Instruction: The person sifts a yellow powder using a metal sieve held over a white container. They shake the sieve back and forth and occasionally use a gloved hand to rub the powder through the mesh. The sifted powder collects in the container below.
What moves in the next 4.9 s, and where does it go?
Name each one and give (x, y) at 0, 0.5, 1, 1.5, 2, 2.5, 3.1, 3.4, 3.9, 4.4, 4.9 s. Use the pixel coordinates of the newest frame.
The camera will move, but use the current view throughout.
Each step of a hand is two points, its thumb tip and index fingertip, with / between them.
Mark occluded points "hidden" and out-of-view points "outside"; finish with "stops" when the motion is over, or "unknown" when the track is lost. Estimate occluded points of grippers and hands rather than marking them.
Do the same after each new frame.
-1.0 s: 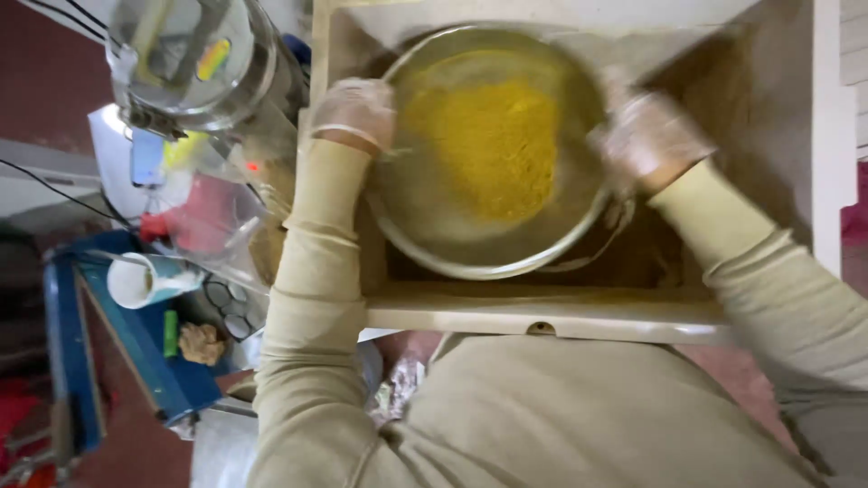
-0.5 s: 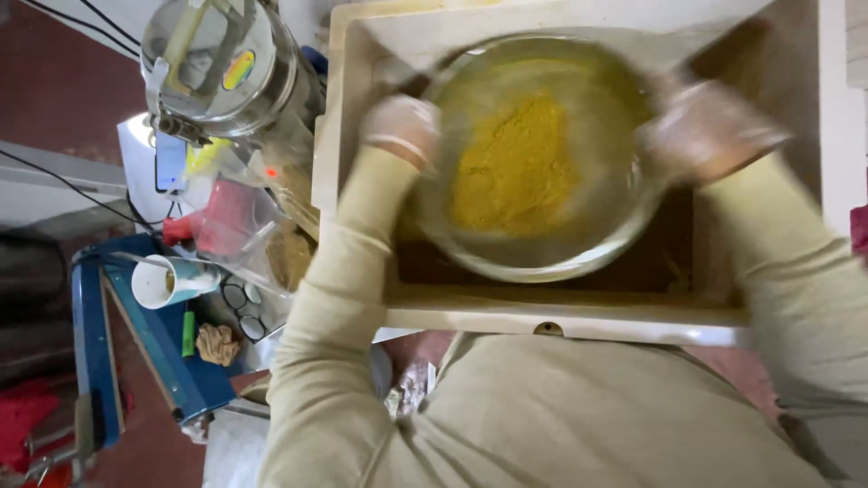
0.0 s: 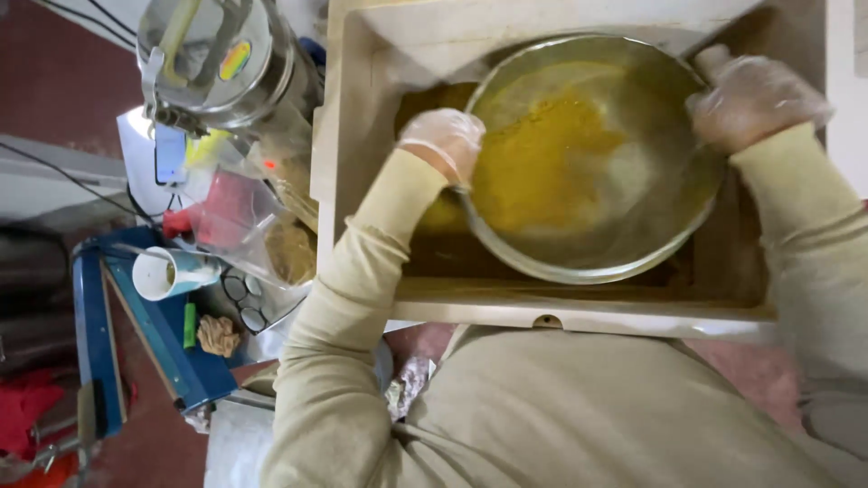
round metal sieve: (591, 159) (520, 152) (536, 165) (552, 172) (559, 174) (561, 178) (571, 180) (572, 171) (572, 178) stops
left hand: (462, 184)/(459, 148) (426, 133)/(424, 125) (443, 152)/(455, 148) (473, 155)/(470, 154) (481, 157)/(479, 156) (489, 157)/(485, 158) (505, 150)/(500, 154) (509, 154)/(502, 155) (477, 134)/(493, 127) (534, 154)/(563, 125) (567, 167)/(595, 138)
right hand: (690, 106)/(700, 83) (646, 141)/(674, 131) (608, 168)/(636, 139) (534, 185)/(521, 154) (558, 171)/(524, 141) (543, 185)/(516, 157) (511, 186)/(507, 160) (512, 172)/(506, 151) (640, 98)/(642, 86) (669, 125)/(626, 86) (659, 118)/(612, 73)

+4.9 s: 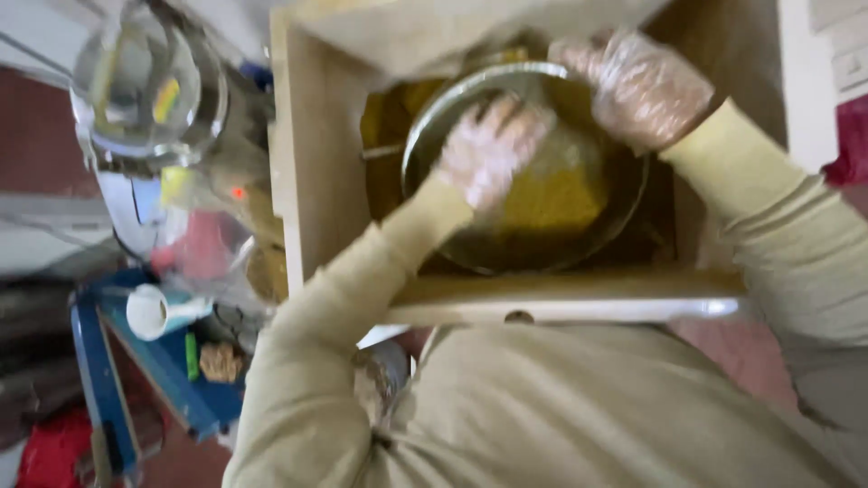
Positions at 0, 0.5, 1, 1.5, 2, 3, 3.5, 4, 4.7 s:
round metal sieve: (526, 165) (530, 162) (528, 164) (528, 168) (570, 159) (564, 161) (561, 165) (547, 162) (527, 168)
small metal scoop: (384, 150) (384, 150) (384, 150) (384, 150) (384, 150) (408, 117) (413, 71) (498, 118) (562, 187)
left hand: (525, 155)/(548, 122) (518, 208)/(532, 138) (553, 180)/(568, 141) (587, 187)/(594, 164) (391, 118)/(390, 122) (378, 109)/(379, 94) (387, 69)/(362, 93) (464, 122)/(458, 113) (515, 186)/(525, 166)
right hand: (607, 92)/(553, 54) (627, 106)/(560, 50) (613, 90)/(558, 62) (627, 104)/(562, 62) (664, 92)/(635, 55) (658, 112)/(632, 64) (656, 104)/(629, 72) (636, 99)/(603, 72) (608, 98)/(561, 70)

